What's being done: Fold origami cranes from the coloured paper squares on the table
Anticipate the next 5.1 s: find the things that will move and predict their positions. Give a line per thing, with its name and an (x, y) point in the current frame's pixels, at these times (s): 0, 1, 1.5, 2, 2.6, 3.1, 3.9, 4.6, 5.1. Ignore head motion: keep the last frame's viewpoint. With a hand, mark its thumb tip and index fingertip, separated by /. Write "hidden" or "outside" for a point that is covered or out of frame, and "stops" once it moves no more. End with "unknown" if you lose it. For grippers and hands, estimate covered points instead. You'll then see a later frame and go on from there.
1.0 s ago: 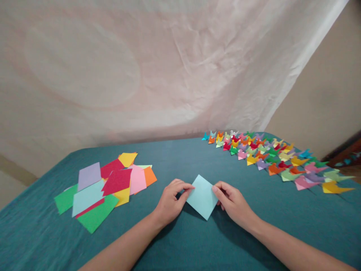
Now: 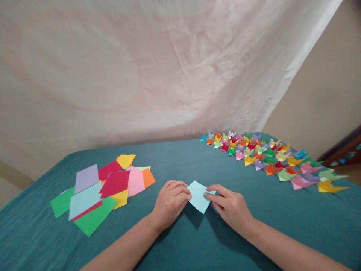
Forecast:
light blue origami paper: (199, 196) (197, 189) stops
left hand: (190, 197)/(194, 200) (190, 191)/(190, 197) (207, 220)/(204, 192) (205, 220)/(201, 193) unknown
right hand: (215, 198)/(204, 198) (204, 188)/(209, 196) (204, 187)/(208, 192) (204, 188)/(206, 189) (204, 187)/(206, 189) (207, 186)/(205, 188) (209, 205)/(201, 195) stops

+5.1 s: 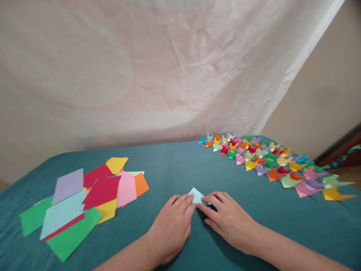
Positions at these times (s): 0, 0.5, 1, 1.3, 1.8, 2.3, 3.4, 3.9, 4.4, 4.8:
left hand: (191, 219)/(200, 206) (192, 222)/(199, 208) (191, 221)/(199, 209) (192, 221)/(199, 208) (190, 221)/(202, 208) (192, 221)/(201, 208) (177, 217)/(180, 214) (189, 214)/(191, 190) (185, 207)/(189, 195) (182, 203)/(188, 200)
right hand: (207, 219)/(198, 209) (209, 217)/(199, 208) (215, 217)/(211, 210) (219, 221)/(218, 213) (217, 209)/(203, 205) (210, 213)/(201, 208) (213, 211)/(205, 210) (213, 210)/(204, 207) (200, 201)/(198, 203) (201, 200)/(194, 197)

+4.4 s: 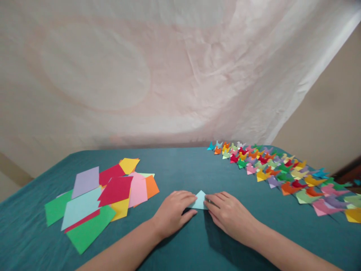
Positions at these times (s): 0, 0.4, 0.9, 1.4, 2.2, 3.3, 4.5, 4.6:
light blue origami paper: (200, 200) (201, 198) (198, 202) (197, 204) (197, 197) (199, 191) (200, 196) (198, 195)
left hand: (196, 213)/(199, 201) (193, 208)/(199, 206) (191, 196)/(190, 203) (190, 194)/(190, 203) (191, 197)/(189, 179) (191, 201)/(194, 195) (190, 203)/(198, 200) (190, 203)/(198, 200)
right hand: (211, 208)/(209, 209) (212, 207)/(204, 204) (211, 201)/(206, 198) (208, 203)/(208, 203) (209, 199)/(209, 201) (211, 196)/(207, 197) (208, 228)/(195, 219) (212, 224)/(200, 215)

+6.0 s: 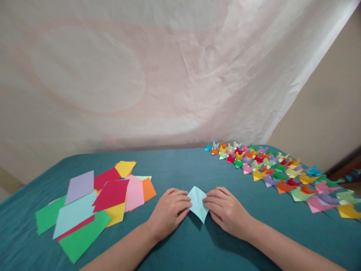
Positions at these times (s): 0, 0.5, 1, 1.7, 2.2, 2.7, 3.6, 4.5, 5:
light blue origami paper: (197, 203) (196, 198) (196, 197) (199, 195) (199, 196) (200, 195) (198, 195) (199, 196) (201, 196)
left hand: (190, 209)/(195, 208) (189, 204)/(189, 208) (189, 203)/(192, 193) (203, 231)/(205, 202) unknown
right hand: (211, 209)/(205, 210) (209, 205)/(207, 209) (206, 195)/(210, 202) (206, 194)/(210, 201) (207, 195)/(211, 201) (208, 196)/(205, 195) (208, 207)/(198, 198) (211, 207)/(202, 198) (211, 209)/(204, 195)

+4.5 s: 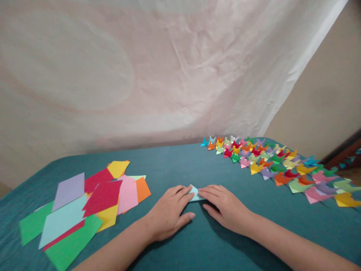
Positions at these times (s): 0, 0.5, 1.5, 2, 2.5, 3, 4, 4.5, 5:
right hand: (207, 205)/(197, 197) (207, 207)/(200, 193) (203, 211)/(196, 199) (200, 214)/(193, 199) (200, 221)/(194, 205) (201, 224)/(194, 207) (206, 216)/(206, 206) (210, 216)/(213, 206) (214, 201)/(199, 198)

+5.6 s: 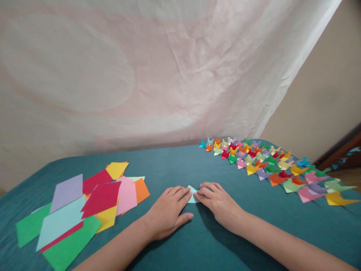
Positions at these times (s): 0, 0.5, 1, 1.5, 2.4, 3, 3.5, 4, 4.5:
left hand: (193, 218)/(195, 196) (192, 218)/(194, 195) (193, 217)/(196, 200) (192, 221)/(197, 204) (191, 219)/(190, 207) (185, 221)/(180, 212) (174, 217)/(176, 215) (186, 211)/(192, 202) (190, 220)/(195, 206)
right hand: (203, 202)/(194, 197) (198, 196)/(191, 194) stops

